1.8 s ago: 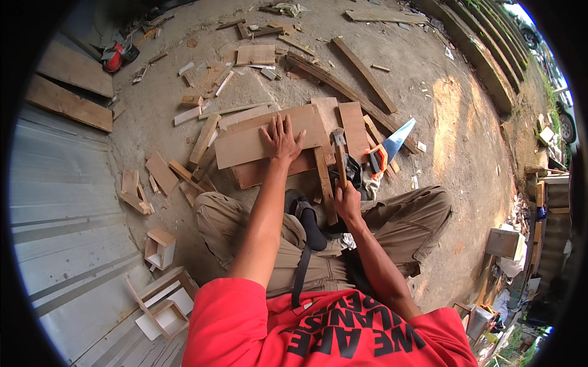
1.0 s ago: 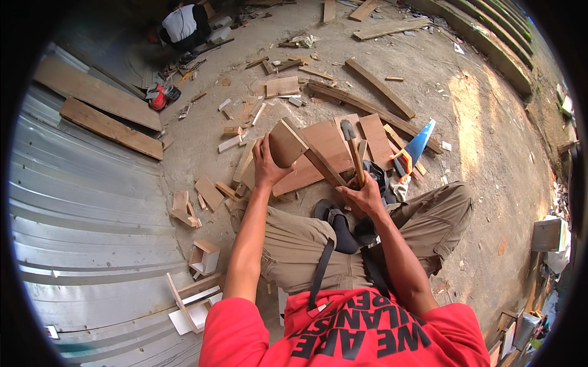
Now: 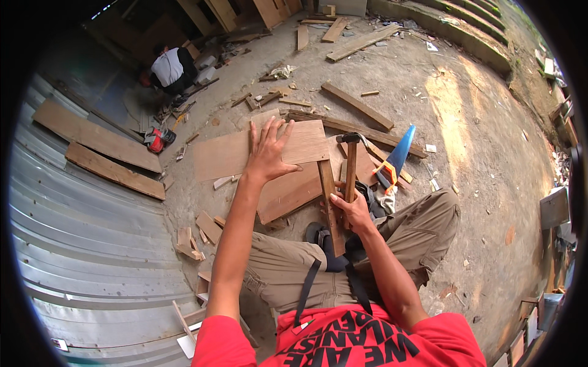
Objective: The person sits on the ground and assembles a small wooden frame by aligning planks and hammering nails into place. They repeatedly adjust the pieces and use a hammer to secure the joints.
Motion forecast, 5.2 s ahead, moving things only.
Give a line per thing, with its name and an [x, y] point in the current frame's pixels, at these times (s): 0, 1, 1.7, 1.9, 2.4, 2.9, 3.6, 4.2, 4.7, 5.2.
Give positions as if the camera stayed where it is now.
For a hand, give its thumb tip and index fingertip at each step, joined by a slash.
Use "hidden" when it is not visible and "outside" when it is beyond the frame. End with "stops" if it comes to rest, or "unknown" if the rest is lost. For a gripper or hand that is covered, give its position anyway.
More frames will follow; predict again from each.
plywood panel with attached wooden batten: [260, 150] [279, 144] [299, 146] [292, 141] [299, 136] [304, 160] [308, 156] [311, 177] [296, 201] [293, 207]
claw hammer with wooden handle: [351, 167] [362, 159] [370, 168] [397, 175] [414, 198] [404, 200] [404, 200] [404, 200] hidden hidden
wooden batten: [344, 172] [344, 172] [344, 172] [344, 172] [344, 172] [344, 172] [344, 179] [364, 156] [360, 172] [336, 176]
left hand: [296, 165]/[288, 120] [221, 172]/[233, 166] [335, 160]/[328, 158] [325, 164]/[320, 160] [313, 171]/[308, 162] [293, 183]/[293, 183] [315, 170]/[287, 165] [302, 215]/[297, 179] [296, 225]/[281, 192] [312, 219]/[303, 185]
right hand: [332, 196]/[334, 185] [349, 186]/[349, 176] [356, 185]/[355, 181] [380, 182]/[382, 183] [406, 200]/[407, 209] [379, 179]/[388, 173] [339, 191]/[349, 190] [364, 144]/[371, 147] [358, 150]/[363, 159] [327, 167]/[336, 161]

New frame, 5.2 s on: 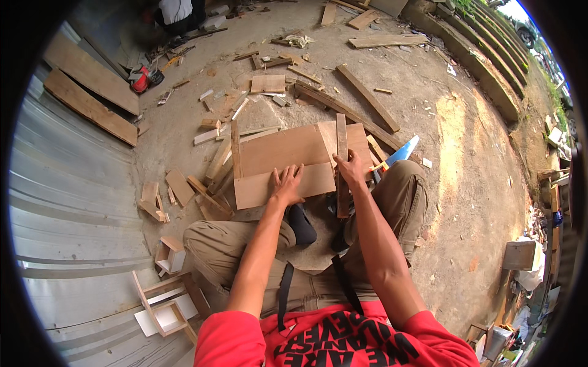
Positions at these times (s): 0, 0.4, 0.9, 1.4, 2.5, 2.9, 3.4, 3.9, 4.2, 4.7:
plywood panel with attached wooden batten: [284, 185] [269, 190] [270, 180] [269, 178] [281, 174] stops
wooden batten: [342, 165] [321, 156] [314, 157] [314, 148] [317, 134] [319, 133] [318, 133] [317, 133] [316, 132] [313, 130]
left hand: [302, 202]/[301, 164] [274, 211]/[281, 169] [279, 198]/[298, 164] [279, 196]/[295, 160] [293, 190]/[307, 154] [303, 191]/[312, 157] [324, 183]/[327, 158] [322, 184]/[324, 157] [324, 185]/[312, 151] [240, 177]/[231, 184]
right hand: [335, 153]/[344, 149] [317, 153]/[327, 146] [322, 188]/[328, 190] [308, 195]/[309, 195] [330, 174]/[328, 178] [331, 173]/[330, 175] stops

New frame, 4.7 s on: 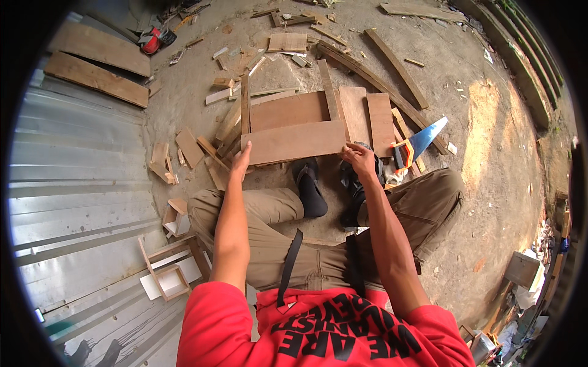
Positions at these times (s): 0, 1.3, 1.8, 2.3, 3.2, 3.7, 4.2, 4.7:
wooden batten: [331, 98] [333, 99] [334, 101] [342, 102] stops
left hand: [249, 143]/[241, 150] [341, 159]/[339, 119] [331, 156]/[329, 115] [329, 155]/[327, 114] [342, 122]/[327, 112] [343, 125]/[328, 116] stops

